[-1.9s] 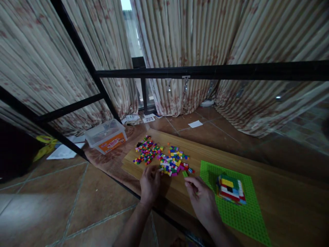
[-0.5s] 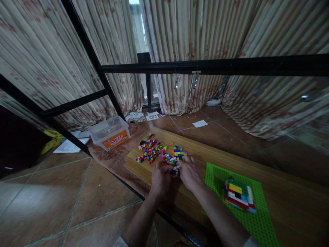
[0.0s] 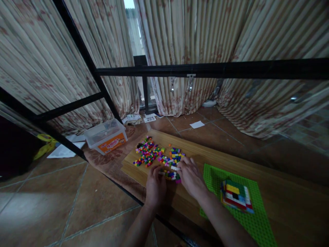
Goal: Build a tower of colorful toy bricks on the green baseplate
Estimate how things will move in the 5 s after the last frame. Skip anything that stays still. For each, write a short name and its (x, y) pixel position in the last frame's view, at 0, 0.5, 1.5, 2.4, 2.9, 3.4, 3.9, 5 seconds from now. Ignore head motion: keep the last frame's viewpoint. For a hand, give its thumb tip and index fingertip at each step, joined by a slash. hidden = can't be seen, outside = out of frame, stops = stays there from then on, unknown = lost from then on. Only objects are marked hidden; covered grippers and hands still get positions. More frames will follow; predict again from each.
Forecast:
wide white brick: (175, 168) (278, 199) (258, 195) (264, 200) (267, 203) stops
left hand: (162, 176)/(164, 168) (170, 178)/(170, 170) (235, 193)/(255, 188) (245, 202)/(249, 192) (225, 203)/(239, 185) (217, 219)/(219, 197) (235, 221)/(231, 193) (189, 183)/(190, 176)
right hand: (181, 169)/(178, 171) (276, 208)/(271, 197) (258, 198)/(246, 191) (254, 200)/(241, 190) (273, 231)/(260, 218) (269, 235)/(259, 219) (248, 221)/(250, 206) (255, 225)/(258, 210)

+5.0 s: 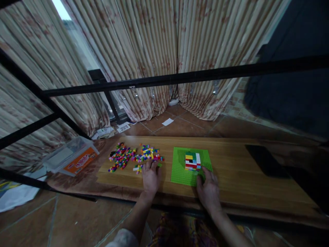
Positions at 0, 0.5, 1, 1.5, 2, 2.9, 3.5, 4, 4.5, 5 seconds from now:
narrow white brick: (136, 169) (136, 169) (136, 169) (136, 169) (137, 168) (140, 168) (171, 172) (158, 171) stops
left hand: (158, 168)/(158, 163) (158, 166)/(156, 164) (161, 169)/(160, 165) (142, 175)/(141, 169) (137, 173)/(137, 166) (138, 169)/(139, 168) (169, 173)/(172, 170) (152, 174)/(157, 171) (155, 163)/(159, 161) (154, 161)/(159, 160)

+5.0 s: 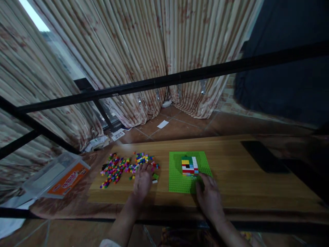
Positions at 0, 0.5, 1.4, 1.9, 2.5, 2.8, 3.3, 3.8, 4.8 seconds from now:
left hand: (149, 171)/(154, 169) (151, 170)/(153, 172) (191, 165)/(194, 165) (188, 166)/(190, 159) (191, 161)/(186, 154) (191, 161)/(186, 155) (186, 160)/(181, 156) (168, 185)/(171, 185) (145, 184)/(146, 182)

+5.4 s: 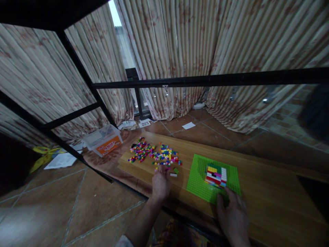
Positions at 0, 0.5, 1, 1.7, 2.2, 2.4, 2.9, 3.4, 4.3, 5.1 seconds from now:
pink brick: (169, 170) (208, 174) (217, 176) stops
left hand: (167, 171)/(168, 170) (207, 176)/(213, 176) (217, 174)/(222, 176) (217, 182)/(222, 175) (217, 194)/(220, 176) (199, 190)/(202, 175) (155, 173)/(157, 166) (155, 171)/(158, 169) (158, 168)/(158, 166) (172, 173)/(173, 173)

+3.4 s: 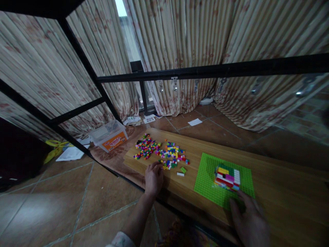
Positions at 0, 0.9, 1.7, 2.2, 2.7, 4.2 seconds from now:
left hand: (162, 169)/(164, 167) (165, 166)/(165, 164) (180, 172)/(181, 171) (165, 165)/(167, 161) (164, 146)/(166, 145) (240, 183)/(243, 183)
right hand: (233, 201)/(236, 191) (233, 198)/(235, 188) (232, 199)/(235, 189) (231, 200)/(236, 191) (232, 200)/(236, 191) (233, 200)/(235, 184)

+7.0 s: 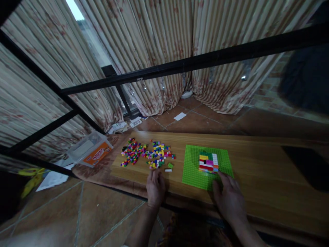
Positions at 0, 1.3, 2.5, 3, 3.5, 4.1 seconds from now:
left hand: (160, 175)/(162, 172) (164, 168)/(162, 157) (164, 166)/(163, 158) (153, 159)/(149, 152) (158, 164)/(158, 159) (154, 143)/(154, 141)

